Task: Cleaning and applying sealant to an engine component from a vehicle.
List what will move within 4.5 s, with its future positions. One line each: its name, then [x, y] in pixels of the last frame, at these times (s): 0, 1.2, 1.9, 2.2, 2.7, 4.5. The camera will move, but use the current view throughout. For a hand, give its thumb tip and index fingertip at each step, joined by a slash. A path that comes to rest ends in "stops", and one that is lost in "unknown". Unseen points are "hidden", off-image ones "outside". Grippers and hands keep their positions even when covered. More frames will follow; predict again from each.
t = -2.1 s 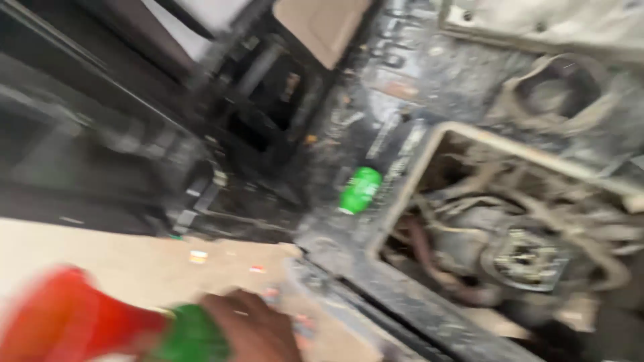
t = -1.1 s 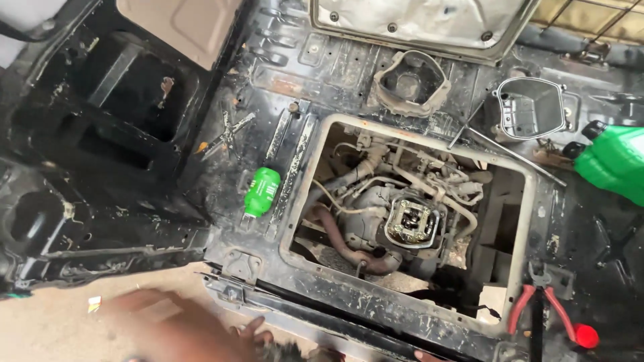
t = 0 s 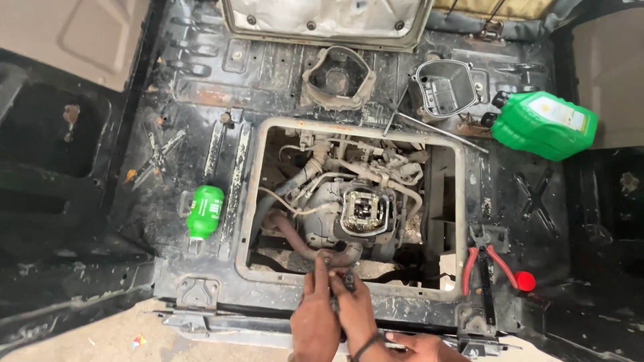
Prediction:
small green bottle: [205, 212] [205, 212] [248, 308] [274, 291] [286, 288] [258, 319]
red bottle cap: [524, 281] [524, 281] [446, 270] [425, 268] [384, 262] hidden
left hand: [332, 297]/[312, 255] [216, 238]/[189, 209] [224, 302]/[248, 300] [251, 286]/[286, 287] [272, 285]/[287, 284] [259, 318]/[251, 308]
right hand: [334, 280]/[335, 269] [397, 336]/[398, 327] [505, 289]/[514, 273] [512, 272]/[521, 264] [396, 277]/[394, 255] [288, 309]/[287, 297]

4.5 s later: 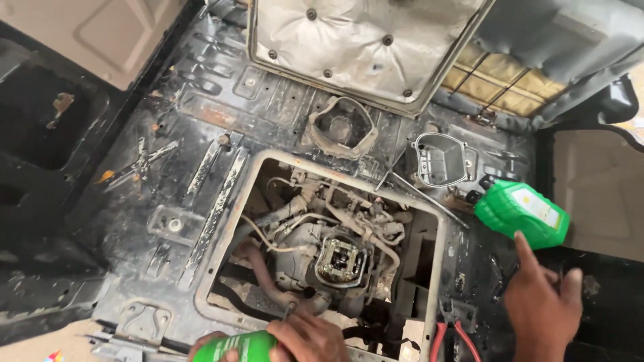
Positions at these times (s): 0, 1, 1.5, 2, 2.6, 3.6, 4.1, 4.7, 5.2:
small green bottle: [236, 350] [551, 326] [530, 326] stops
red bottle cap: hidden [536, 341] [524, 349] stops
dark cotton waste rag: hidden [501, 339] [345, 319] [303, 331] [203, 228] [186, 224] [155, 300] outside outside
metal engine valve cover: [440, 160] [440, 160] [440, 160] [440, 160] [440, 160] [388, 123] [285, 167] [16, 280] outside
small black rubber hose fitting: hidden hidden hidden hidden hidden hidden hidden [101, 279] [87, 289]
left hand: [225, 344]/[219, 332] [549, 356]/[521, 346] unknown
right hand: [270, 345]/[271, 331] [483, 342]/[474, 337] [344, 308]/[348, 300] [330, 350]/[326, 333] [397, 272]/[415, 252] [426, 150]/[436, 153] unknown

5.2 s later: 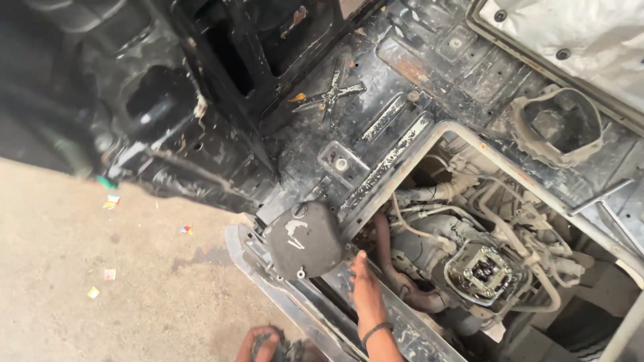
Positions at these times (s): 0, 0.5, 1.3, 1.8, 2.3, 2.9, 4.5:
dark cotton waste rag: [280, 350] outside hidden hidden hidden hidden hidden
metal engine valve cover: [305, 240] [305, 240] [305, 240] [305, 240] [305, 240] [327, 234] [316, 224]
red-handled pliers: outside outside outside hidden hidden [300, 227] [306, 223]
left hand: [274, 336]/[273, 330] outside unknown
right hand: [365, 255]/[353, 267] outside outside unknown

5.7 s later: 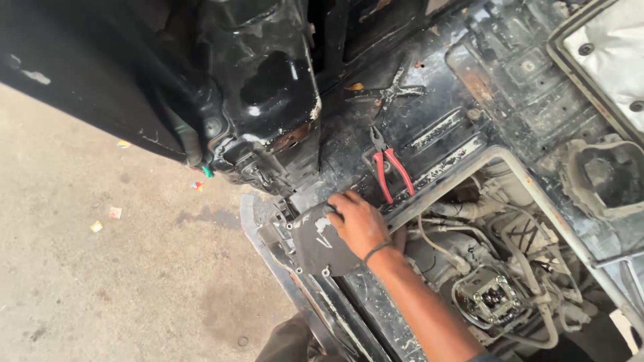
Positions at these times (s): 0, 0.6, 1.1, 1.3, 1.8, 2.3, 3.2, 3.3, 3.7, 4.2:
dark cotton waste rag: hidden hidden hidden hidden [259, 335] [325, 271] [293, 268] [289, 279] [289, 332] [350, 348]
small black rubber hose fitting: [331, 208] [329, 214] hidden hidden hidden hidden hidden [352, 199] [370, 166] [370, 166]
right hand: [331, 213]/[333, 204] [330, 227]/[324, 212] [311, 229]/[302, 215] [312, 233]/[307, 219] [329, 231]/[322, 214] [335, 237]/[328, 218] [340, 225]/[328, 212] [346, 209]/[340, 195] [378, 183]/[388, 171] [348, 335]/[352, 317]

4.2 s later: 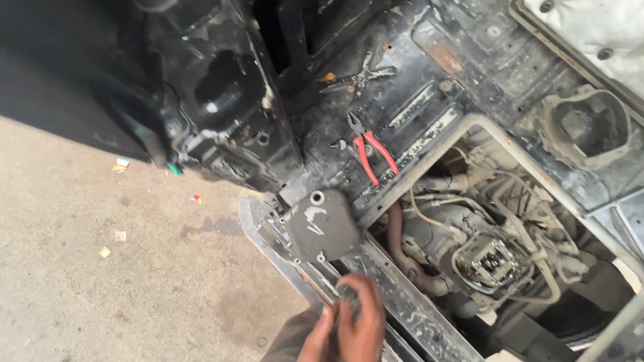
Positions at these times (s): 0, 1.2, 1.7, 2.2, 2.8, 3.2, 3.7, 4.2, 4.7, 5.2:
dark cotton waste rag: [342, 317] [201, 335] outside [326, 340] [251, 346] [226, 332] [274, 324] [240, 357] outside outside
flat dark metal blade: hidden hidden outside outside outside [285, 342] [291, 319] outside outside outside
left hand: [311, 305]/[336, 300] [187, 306]/[210, 316] outside/[250, 361] [347, 347]/[332, 315] [277, 353]/[278, 337] [209, 303]/[229, 296] [272, 354]/[277, 335] outside outside outside
right hand: [336, 303]/[338, 285] outside outside outside outside outside [278, 324]/[302, 288] [302, 308]/[294, 295] [399, 286]/[399, 271] outside

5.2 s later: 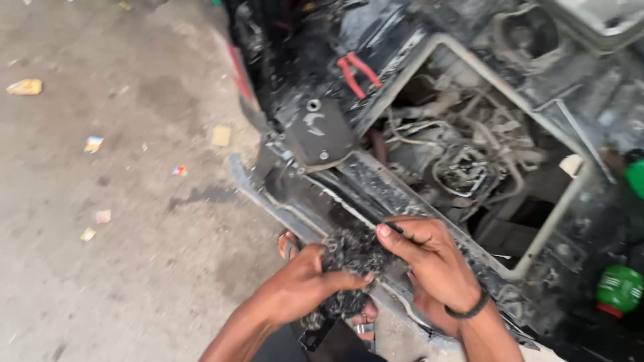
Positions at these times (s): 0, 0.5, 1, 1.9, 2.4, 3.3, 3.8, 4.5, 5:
dark cotton waste rag: [347, 271] [331, 307] [87, 231] [355, 183] [279, 194] [289, 223] [293, 224] [296, 225] [303, 192]
metal engine valve cover: [318, 134] [318, 134] [318, 134] [318, 134] [318, 134] [318, 134] [318, 134] [318, 134] [313, 158]
flat dark metal blade: [322, 327] [434, 277] [491, 209] [396, 229] [448, 214] [385, 251] [511, 255] [376, 96] [341, 111]
left hand: [365, 275]/[369, 274] [327, 343]/[321, 319] [79, 239]/[99, 236] [358, 171]/[358, 177] [298, 201]/[298, 202] [288, 206]/[307, 190] outside/[33, 245] [294, 215]/[288, 203] [306, 174]/[280, 198]
right hand: [382, 223]/[408, 245] [512, 229]/[492, 240] [559, 245]/[540, 241] [406, 245]/[403, 235] [480, 231]/[457, 218] [395, 283]/[384, 283] [461, 267]/[456, 268] [355, 105]/[356, 99] [329, 119]/[328, 114]

